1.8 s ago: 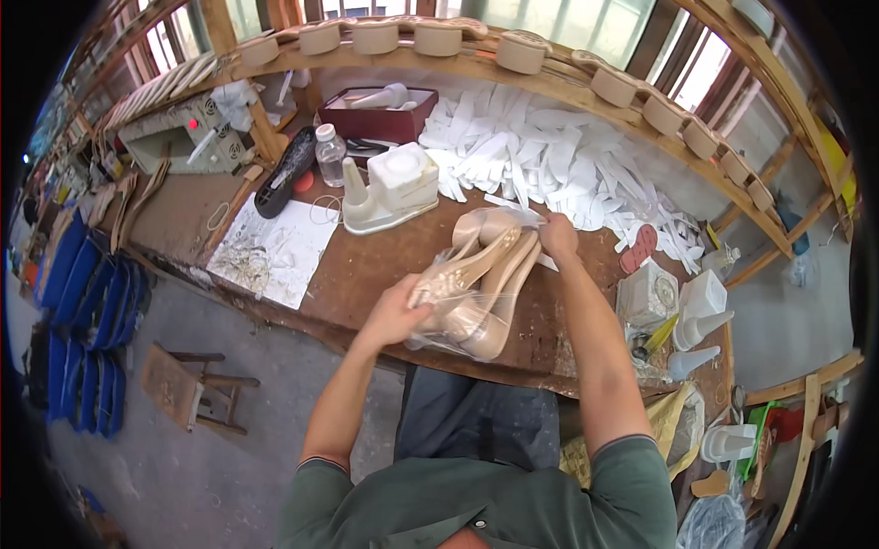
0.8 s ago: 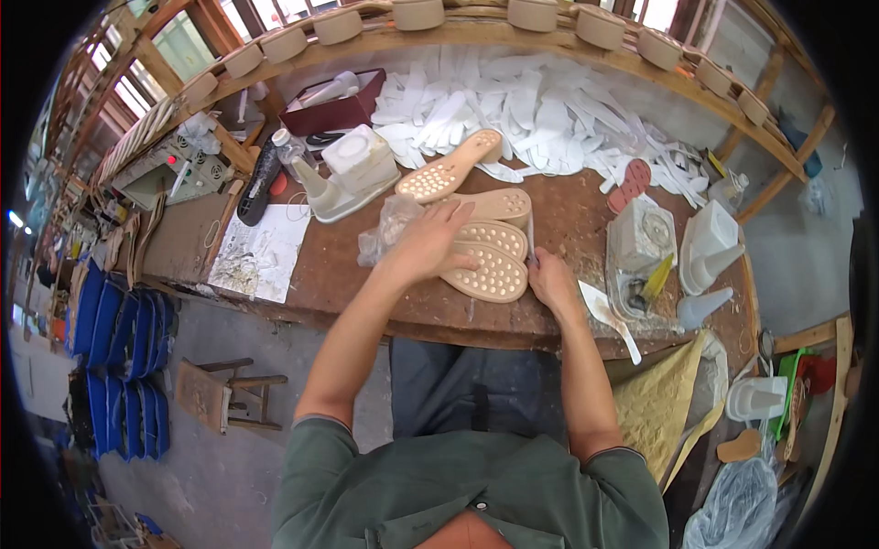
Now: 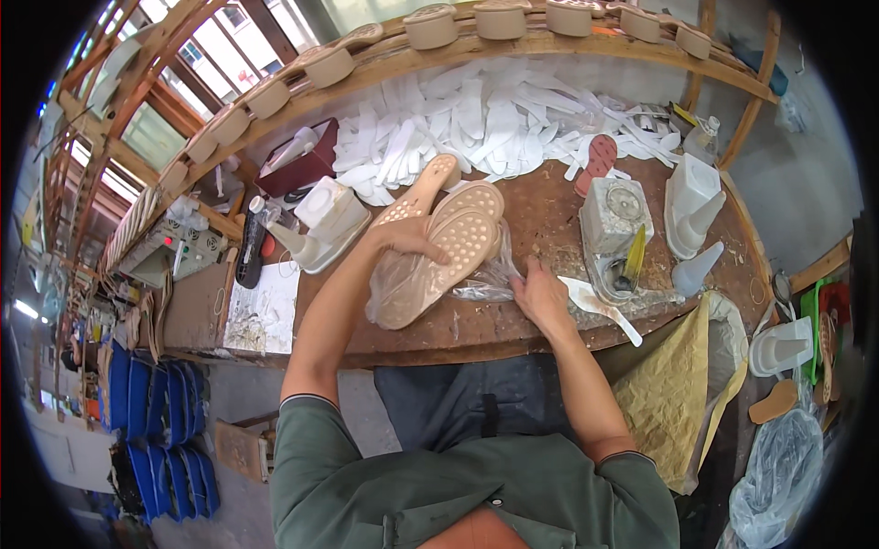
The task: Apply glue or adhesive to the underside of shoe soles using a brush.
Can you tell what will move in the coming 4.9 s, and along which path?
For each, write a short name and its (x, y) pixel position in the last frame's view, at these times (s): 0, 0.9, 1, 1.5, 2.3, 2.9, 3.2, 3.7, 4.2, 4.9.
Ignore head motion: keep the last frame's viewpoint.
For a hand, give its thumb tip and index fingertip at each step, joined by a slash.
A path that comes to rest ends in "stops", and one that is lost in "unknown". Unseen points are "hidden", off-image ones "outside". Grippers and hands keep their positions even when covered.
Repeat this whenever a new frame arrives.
clear plastic bag: (483, 279) (543, 360) (515, 343) (435, 340) (648, 372) (720, 363) (715, 354) hidden hidden hidden
beige heeled shoe sole: (437, 272) (436, 213) (426, 223) (426, 223) (426, 223) (426, 223) (421, 224) (447, 269) (439, 328) (515, 305)
beige heeled shoe sole: (467, 206) (386, 208) (377, 218) (325, 310) stops
beige heeled shoe sole: (459, 227) (423, 234) (409, 225) stops
yellow-handled glue brush: (633, 257) (633, 257) (633, 257) (633, 257) (633, 257) (633, 257) (633, 257) (633, 257) (633, 257) (654, 268)
left hand: (447, 267)/(458, 236) (438, 249)/(384, 214) (438, 284)/(391, 250) (434, 355)/(445, 343) (583, 411)/(601, 376) (431, 346)/(413, 326) (419, 241)/(399, 235) (453, 296)/(457, 280) (403, 365)/(407, 279) (540, 354)/(479, 289)
right hand: (519, 275)/(521, 260) (580, 378)/(579, 369) (563, 358)/(563, 346) (452, 343)/(451, 337) (658, 396)/(664, 385) (717, 384)/(725, 370) (625, 346)/(626, 328) (476, 346)/(504, 280) (514, 370)/(510, 303) (647, 262)/(653, 255)

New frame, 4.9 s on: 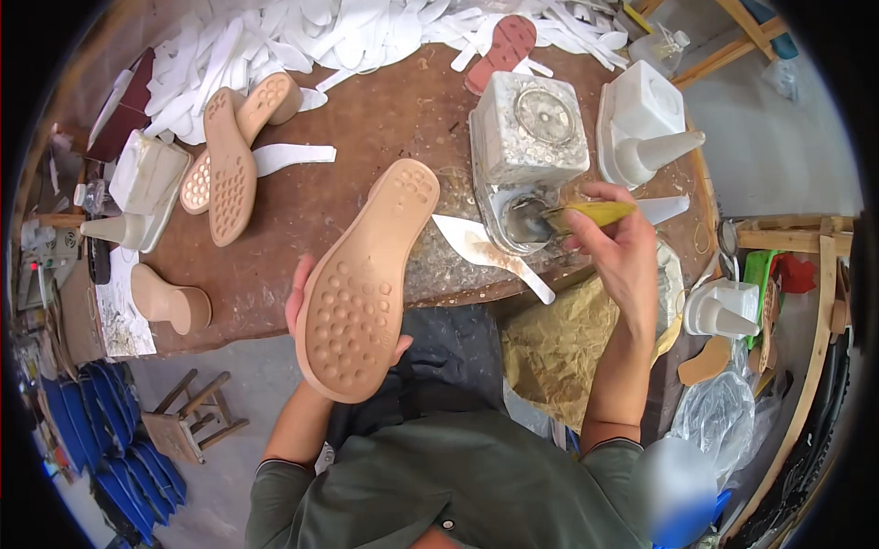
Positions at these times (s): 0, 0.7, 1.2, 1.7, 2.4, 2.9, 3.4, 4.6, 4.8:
beige heeled shoe sole: (365, 281) (388, 288) (379, 312) (386, 377) (381, 419) (386, 386) (383, 375) (396, 425) (415, 422)
yellow-handled glue brush: (582, 215) (591, 220) (597, 248) (524, 368) (519, 417) (397, 488) (355, 501) (362, 534) (365, 542)
left hand: (407, 355)/(308, 269) (345, 355)/(354, 260) (317, 358)/(366, 288) (300, 479)/(361, 370) (292, 510)/(356, 389) (278, 413)/(388, 386) (266, 412)/(316, 336) (398, 484)/(306, 401) (410, 483)/(342, 395)
right hand: (574, 210)/(582, 197) (580, 214)/(585, 212) (603, 235)/(599, 229) (551, 350)/(562, 305) (562, 398)/(570, 349) (441, 491)/(447, 448) (391, 499)/(393, 481) (398, 527)/(377, 520) (402, 530)/(374, 531)

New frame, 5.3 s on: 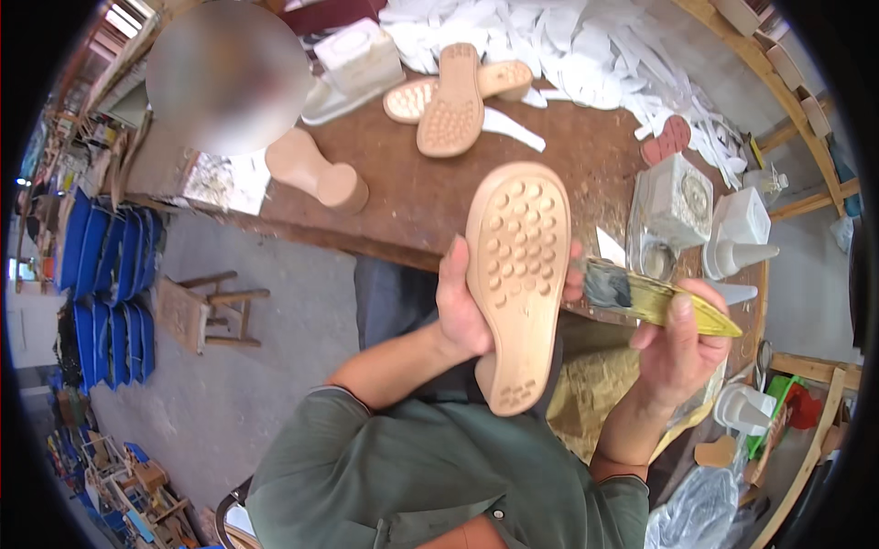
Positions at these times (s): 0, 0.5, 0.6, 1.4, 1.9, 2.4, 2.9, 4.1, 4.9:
beige heeled shoe sole: (519, 285) (541, 311) (542, 311) (542, 291) (516, 314) (536, 265) (605, 279) (647, 281) (605, 288)
yellow-handled glue brush: (659, 302) (606, 279) (596, 297) (647, 345) (685, 268) (705, 280) (726, 307) (676, 354) (620, 411)
left hand: (448, 232)/(554, 218) (456, 254)/(565, 245) (459, 244)/(569, 237) (479, 229)/(574, 238) (498, 325)/(530, 324) (519, 268)/(538, 259) (578, 278)/(604, 277) (614, 296)/(637, 277) (584, 259)/(616, 242)
right hand: (676, 306)/(675, 283) (612, 280)/(620, 253) (599, 299)/(611, 274) (661, 343)/(662, 330) (684, 261)/(684, 260) (704, 268)/(702, 267) (740, 300)/(733, 288) (687, 362)/(698, 337) (620, 420)/(644, 396)

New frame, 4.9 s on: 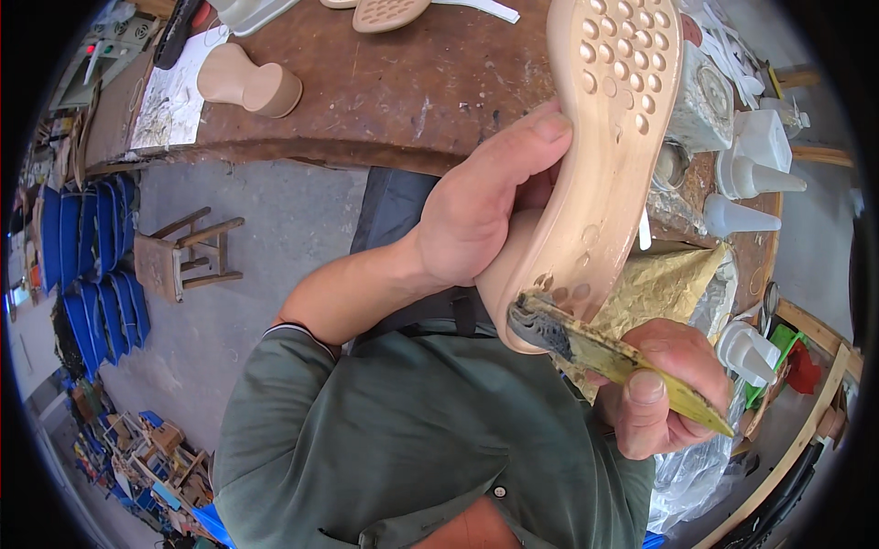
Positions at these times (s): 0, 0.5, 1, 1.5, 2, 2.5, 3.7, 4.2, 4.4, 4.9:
beige heeled shoe sole: (597, 172) (561, 204) (558, 241) (523, 260) (407, 115) hidden hidden hidden hidden hidden
beige heeled shoe sole: (247, 81) (247, 81) (247, 81) (247, 81) (247, 81) (247, 81) (240, 81) (484, 77) (497, 67) (480, 0)
yellow-handled glue brush: (618, 362) (572, 373) (537, 405) (622, 295) (703, 178) (707, 167) (694, 183) (719, 189) (705, 180) (695, 172)
left hand: (560, 120)/(612, 110) (530, 141)/(592, 160) (539, 164)/(584, 205) (527, 179)/(566, 213) (365, 197)/(364, 89) unknown
right hand: (617, 375)/(655, 345) (560, 389)/(601, 344) (520, 436)/(533, 388) (604, 361)/(580, 304) (720, 175)/(710, 155) (716, 163)/(711, 206) (709, 181)/(702, 163) (722, 179)/(719, 175) (704, 173)/(705, 173) (693, 166)/(694, 164)

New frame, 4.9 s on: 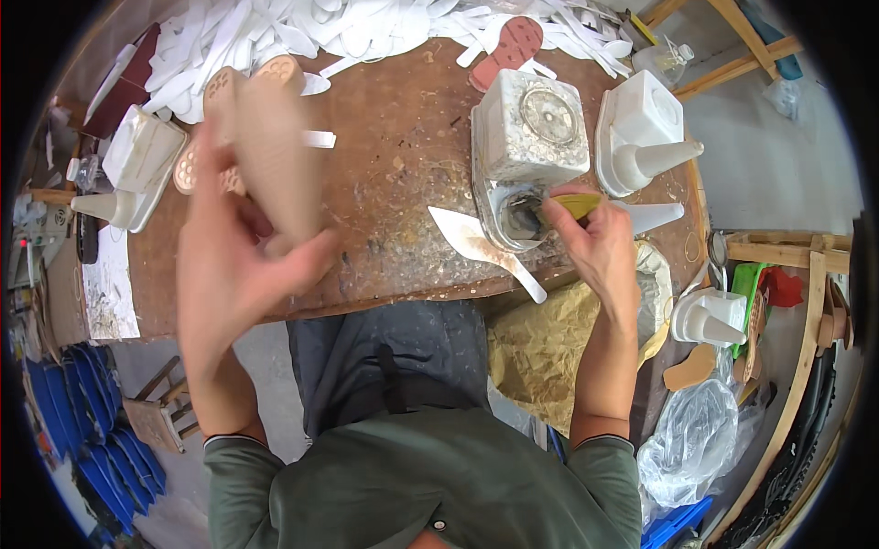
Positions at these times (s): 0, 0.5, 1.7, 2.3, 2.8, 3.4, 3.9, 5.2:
beige heeled shoe sole: (275, 165) (329, 267) (385, 344) (389, 339) (377, 344) (372, 357) (387, 375) (341, 389)
yellow-handled glue brush: (560, 210) (574, 216) (588, 264) (463, 405) (397, 440) (389, 426) (365, 499) (405, 499)
left hand: (326, 239)/(228, 129) (367, 336)/(248, 256) (242, 412)/(324, 357) (238, 396)/(342, 352) (236, 401)/(271, 357) (256, 390)/(334, 321) (304, 425)/(293, 319) (334, 494)/(311, 311)
right hand: (554, 207)/(559, 199) (570, 208)/(575, 206) (630, 250)/(613, 215) (480, 412)/(491, 375) (414, 451)/(428, 419) (410, 443)/(417, 388) (371, 507)/(375, 493) (423, 526)/(419, 500)

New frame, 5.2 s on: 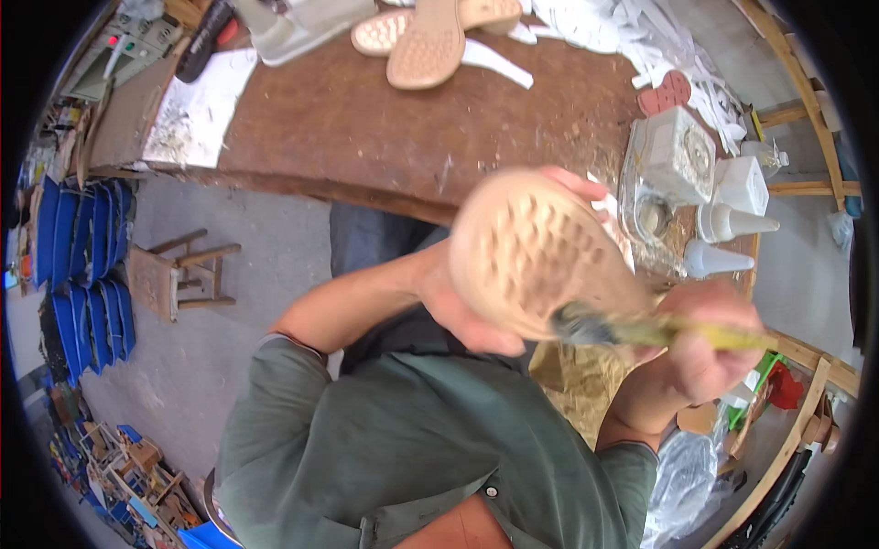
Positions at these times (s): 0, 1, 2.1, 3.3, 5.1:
beige heeled shoe sole: (543, 261) (528, 238) (518, 216) (578, 271) (545, 247)
yellow-handled glue brush: (659, 331) (587, 289) (702, 241) (695, 245) (599, 341)
left hand: (503, 365)/(578, 177) (426, 154)/(573, 159) (500, 234)/(519, 216) (522, 311)/(559, 276) (511, 222)/(560, 189)
right hand: (664, 363)/(680, 324) (584, 289)/(606, 257) (701, 228)/(698, 228) (715, 248)/(716, 231) (623, 359)/(643, 323)

